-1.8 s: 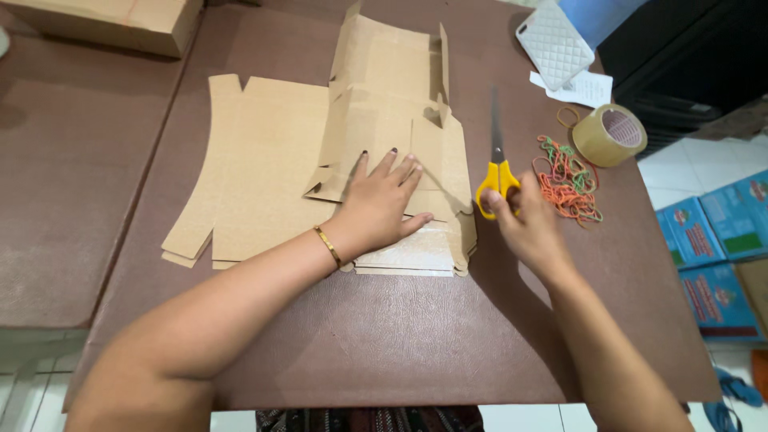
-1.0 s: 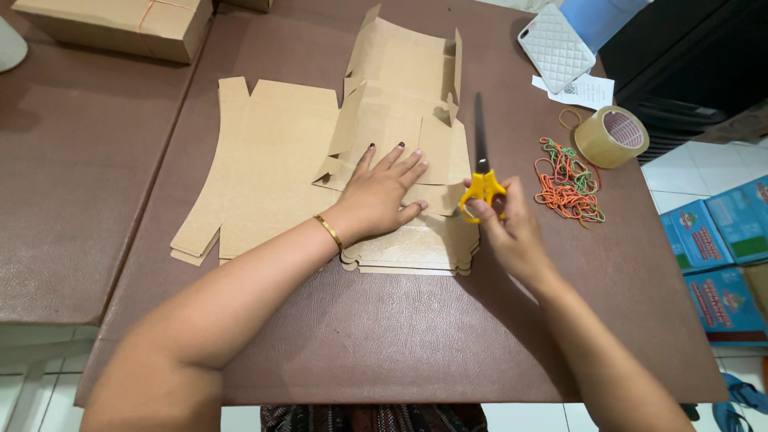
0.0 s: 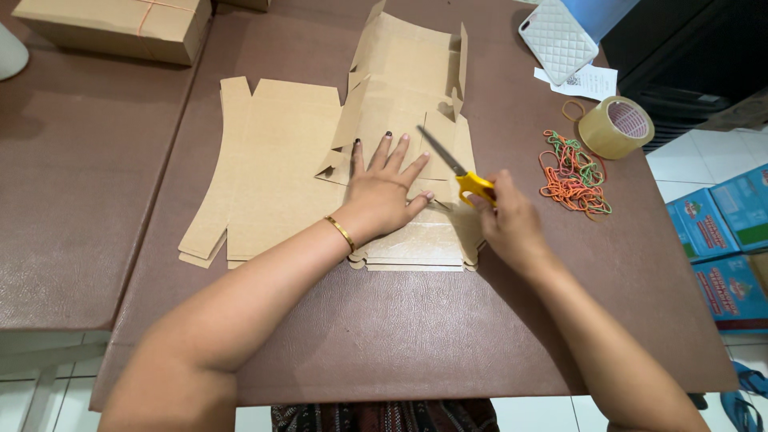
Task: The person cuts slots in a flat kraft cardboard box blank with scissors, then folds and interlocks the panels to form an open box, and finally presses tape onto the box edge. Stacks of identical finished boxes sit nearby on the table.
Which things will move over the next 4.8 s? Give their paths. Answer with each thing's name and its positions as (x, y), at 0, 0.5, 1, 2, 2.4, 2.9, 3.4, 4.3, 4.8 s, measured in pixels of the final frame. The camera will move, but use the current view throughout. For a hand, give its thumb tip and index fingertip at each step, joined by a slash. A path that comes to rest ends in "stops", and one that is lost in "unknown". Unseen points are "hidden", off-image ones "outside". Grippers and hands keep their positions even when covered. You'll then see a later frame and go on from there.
yellow-handled scissors: (462, 175) (499, 138) (555, 181) (481, 169) (481, 175) (482, 173) (482, 174) (482, 182) (483, 182)
right hand: (472, 196)/(487, 187) (491, 173)/(499, 158) (537, 185)/(526, 175) (450, 161)/(451, 156) (450, 171)/(450, 159) (453, 162)/(455, 156) (454, 163)/(453, 157) (453, 176)/(454, 167) (454, 179)/(454, 169)

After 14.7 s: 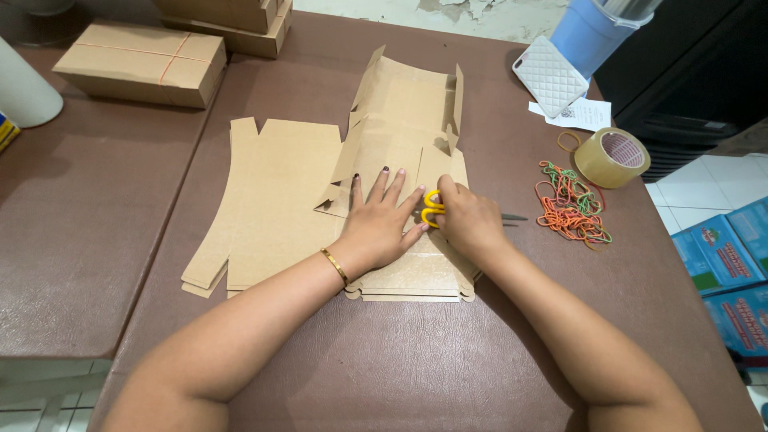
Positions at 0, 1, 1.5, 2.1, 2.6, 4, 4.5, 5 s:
yellow-handled scissors: (470, 215) (470, 214) (469, 214) (472, 208) (475, 207) (475, 210) (483, 235) (505, 249)
left hand: (423, 229)/(421, 188) (424, 230)/(421, 187) (422, 230)/(421, 188) (422, 229)/(418, 189) (423, 229)/(421, 188) (425, 228)/(422, 188) (427, 228)/(424, 189) (454, 243)/(439, 222)
right hand: (437, 216)/(446, 194) (439, 214)/(446, 194) (437, 215)/(444, 197) (438, 209)/(446, 189) (450, 197)/(450, 191) (453, 200)/(453, 193) (456, 226)/(457, 217) (457, 225)/(480, 206)

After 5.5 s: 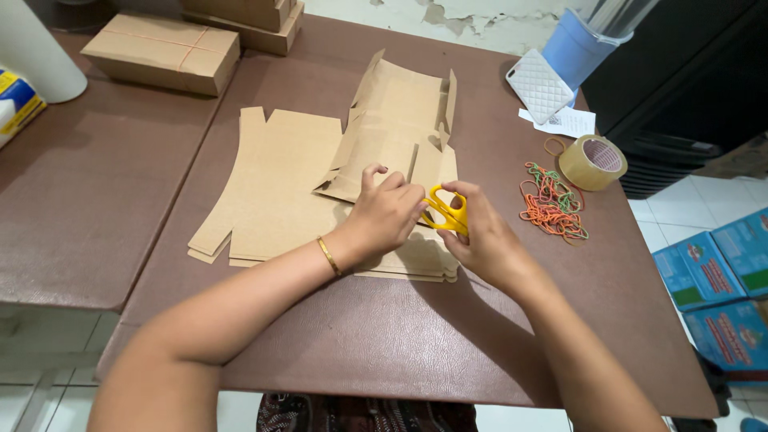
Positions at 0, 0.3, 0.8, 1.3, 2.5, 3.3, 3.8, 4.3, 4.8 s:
yellow-handled scissors: (476, 234) (511, 213) (509, 228) (531, 256) stops
creased kraft cardboard box blank: (394, 143) (396, 142) (394, 143) (400, 145) (445, 56) (436, 91) (436, 112) stops
left hand: (425, 206)/(419, 203) (407, 193)/(403, 175) (387, 194)/(388, 177) (392, 202)/(400, 198) (467, 111)/(462, 96) (472, 140)/(469, 116) (486, 152)/(482, 126) (489, 151)/(483, 138) (486, 151)/(481, 136)
right hand: (440, 233)/(451, 185) (478, 199)/(503, 157) (480, 209)/(509, 186) (459, 209)/(475, 186) (506, 154)/(512, 143) (502, 183)/(508, 169) (506, 166)/(520, 162) (508, 161)/(532, 148) (514, 160)/(512, 153)

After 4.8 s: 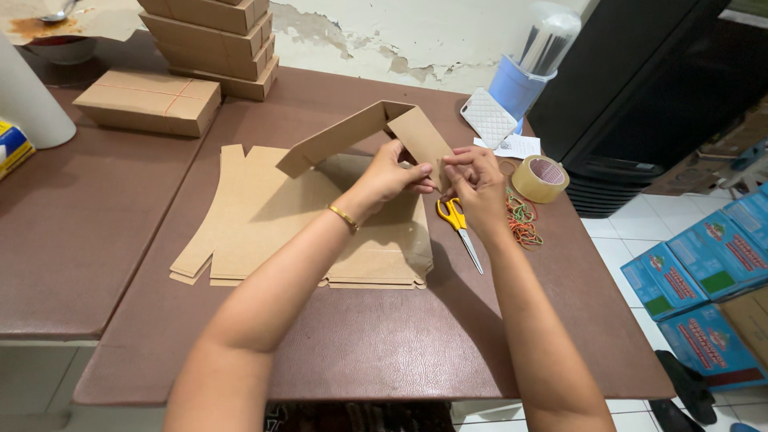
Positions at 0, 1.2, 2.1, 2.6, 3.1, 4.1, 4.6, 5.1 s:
creased kraft cardboard box blank: (382, 136) (379, 150) (384, 157) (375, 133) (370, 139) (372, 139) (374, 120) (392, 167)
left hand: (428, 164)/(424, 155) (394, 160)/(411, 155) (396, 145)/(392, 148) (396, 131)/(395, 145) (399, 134)/(396, 146) (404, 135)/(412, 128) (398, 143)/(418, 125) (429, 204)/(438, 194)
right hand: (448, 168)/(446, 163) (426, 119)/(410, 104) (422, 138)/(441, 128) (425, 127)/(423, 111) (418, 140)/(415, 134) (427, 149)/(428, 134) (427, 149)/(431, 115) (429, 134)/(457, 119)

